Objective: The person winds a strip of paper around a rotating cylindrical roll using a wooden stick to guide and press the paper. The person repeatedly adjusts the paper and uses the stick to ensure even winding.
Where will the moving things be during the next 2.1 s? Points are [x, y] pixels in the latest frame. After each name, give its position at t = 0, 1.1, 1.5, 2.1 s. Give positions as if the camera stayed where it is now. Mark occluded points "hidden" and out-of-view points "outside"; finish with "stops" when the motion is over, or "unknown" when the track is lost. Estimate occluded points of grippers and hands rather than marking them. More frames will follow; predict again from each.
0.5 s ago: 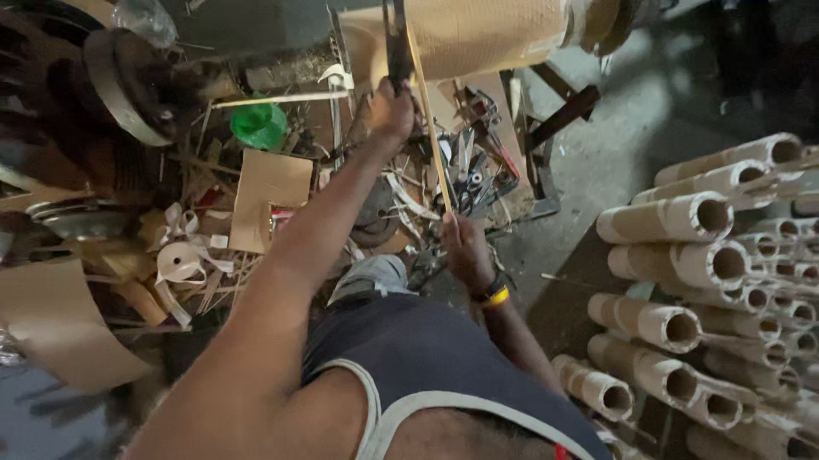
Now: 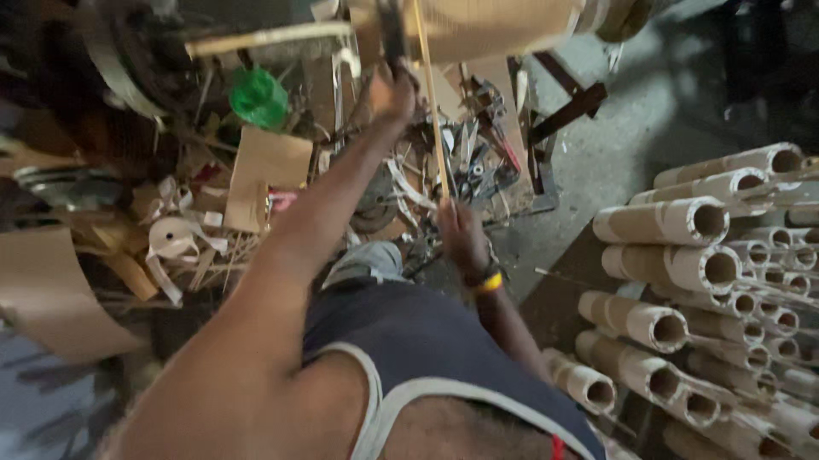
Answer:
flat dark metal blade: [392, 36] [373, 31] [384, 32] [393, 35]

